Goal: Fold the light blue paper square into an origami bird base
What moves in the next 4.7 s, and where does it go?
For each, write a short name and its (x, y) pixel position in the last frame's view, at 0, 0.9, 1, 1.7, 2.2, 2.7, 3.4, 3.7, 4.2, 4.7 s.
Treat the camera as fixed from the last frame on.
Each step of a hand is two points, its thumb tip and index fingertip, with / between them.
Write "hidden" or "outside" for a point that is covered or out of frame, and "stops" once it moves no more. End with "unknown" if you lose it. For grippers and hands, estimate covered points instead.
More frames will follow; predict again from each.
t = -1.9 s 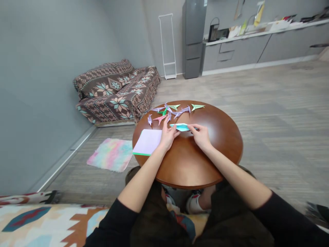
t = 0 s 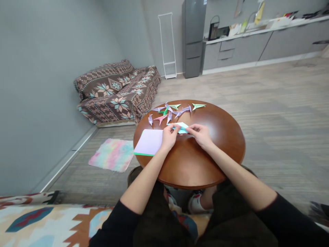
light blue origami paper: (182, 128) (182, 126) (182, 126) (188, 133) (187, 131) (187, 131) (188, 131) (188, 130) (187, 130) (182, 126)
left hand: (183, 125)/(180, 129) (182, 126)/(179, 128) (183, 126)/(179, 128) (188, 140)/(184, 135) (187, 135)/(184, 138) (188, 134)/(182, 140) (189, 133)/(183, 138) (189, 133)/(182, 138) (189, 133)/(183, 136) (183, 128)/(182, 128)

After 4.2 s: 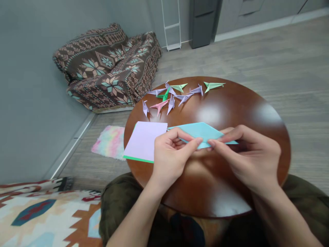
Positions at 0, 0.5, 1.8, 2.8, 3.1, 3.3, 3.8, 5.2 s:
light blue origami paper: (203, 133) (193, 126) (197, 129) (195, 128) (189, 126) (193, 131) (198, 125) (193, 121)
left hand: (206, 139)/(194, 144) (195, 130)/(194, 129) (201, 133)/(194, 138) (199, 131)/(189, 138) (192, 127)/(180, 126) (198, 131)/(183, 118) (217, 138)/(206, 143) (207, 134)/(204, 143)
right hand: (209, 142)/(217, 148) (214, 134)/(221, 134) (214, 138)/(221, 138) (220, 131)/(228, 133) (215, 135)/(217, 135) (205, 143)/(213, 137) (201, 146)/(209, 143) (199, 150)/(206, 142)

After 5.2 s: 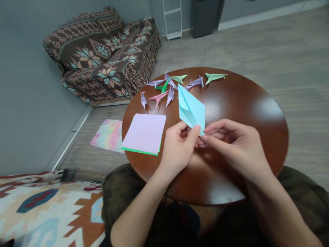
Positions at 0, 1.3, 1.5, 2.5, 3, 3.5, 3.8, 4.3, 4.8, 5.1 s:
light blue origami paper: (192, 112) (197, 112) (197, 111) (200, 152) (198, 152) (197, 147) (196, 149) (197, 151) (200, 156) (197, 163)
left hand: (206, 125)/(202, 134) (206, 129)/(197, 141) (207, 127)/(198, 141) (207, 133)/(194, 138) (208, 131)/(197, 134) (199, 128)/(193, 127) (199, 131)/(193, 125) (206, 133)/(198, 131) (207, 136)/(201, 137) (211, 145)/(201, 143)
right hand: (197, 141)/(204, 134) (197, 141)/(203, 137) (195, 141)/(203, 137) (197, 147)/(199, 152) (194, 146)/(200, 147) (198, 138)/(205, 134) (198, 139)/(202, 136) (201, 136)/(202, 137) (202, 138)/(203, 142) (202, 145)/(205, 146)

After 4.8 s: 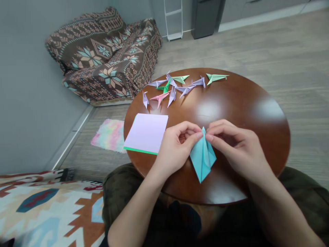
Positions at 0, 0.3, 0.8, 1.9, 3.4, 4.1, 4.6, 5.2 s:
light blue origami paper: (203, 155) (200, 162) (195, 163) (206, 156) (205, 158) (206, 155) stops
left hand: (210, 135)/(203, 136) (214, 145)/(204, 143) (209, 145)/(204, 147) (209, 137)/(203, 140) (209, 134)/(199, 137) (208, 137)/(201, 138) (214, 137)/(202, 142) (212, 135)/(203, 139)
right hand: (205, 138)/(206, 142) (205, 145)/(208, 145) (203, 151)/(208, 152) (204, 145)/(205, 150) (203, 144)/(200, 149) (204, 144)/(201, 148) stops

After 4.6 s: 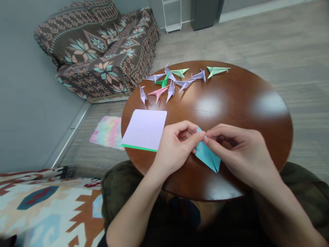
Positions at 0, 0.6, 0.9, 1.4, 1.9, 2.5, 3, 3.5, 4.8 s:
light blue origami paper: (207, 152) (208, 153) (208, 153) (208, 152) (204, 150) (198, 140) (200, 135) (200, 140) (196, 137)
left hand: (215, 133)/(202, 139) (212, 130)/(203, 135) (211, 128)/(202, 136) (217, 133)/(202, 136) (205, 125)/(197, 130) (198, 120)/(190, 126) (204, 126)/(188, 114) (208, 130)/(199, 127) (206, 129)/(198, 134)
right hand: (204, 140)/(202, 147) (202, 142)/(203, 145) (202, 140)/(202, 146) (204, 138)/(204, 144) (204, 141)/(202, 147) (201, 139)/(203, 144) (200, 139)/(207, 141) (198, 144)/(204, 145) (196, 141)/(199, 141)

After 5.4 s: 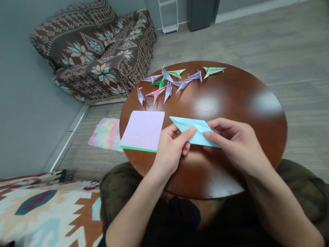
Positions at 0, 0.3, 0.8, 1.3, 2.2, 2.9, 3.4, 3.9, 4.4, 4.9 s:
light blue origami paper: (197, 131) (197, 134) (200, 137) (200, 138) (193, 142) (197, 123) (197, 124) (185, 118) (185, 119) (191, 125)
left hand: (202, 128)/(193, 132) (203, 127)/(192, 135) (206, 130)/(196, 136) (209, 131)/(202, 135) (196, 131)/(187, 126) (200, 130)/(193, 127) (200, 133)/(192, 129) (187, 125)/(186, 123) (186, 124)/(185, 123) (195, 135)/(194, 131)
right hand: (200, 135)/(201, 133) (198, 139)/(198, 138) (198, 138)/(205, 142) (200, 139)/(202, 139) (204, 132)/(206, 131) (201, 134)/(205, 132) (199, 139)/(211, 132) (202, 139)/(218, 132) (204, 131)/(212, 129) (199, 139)/(202, 136)

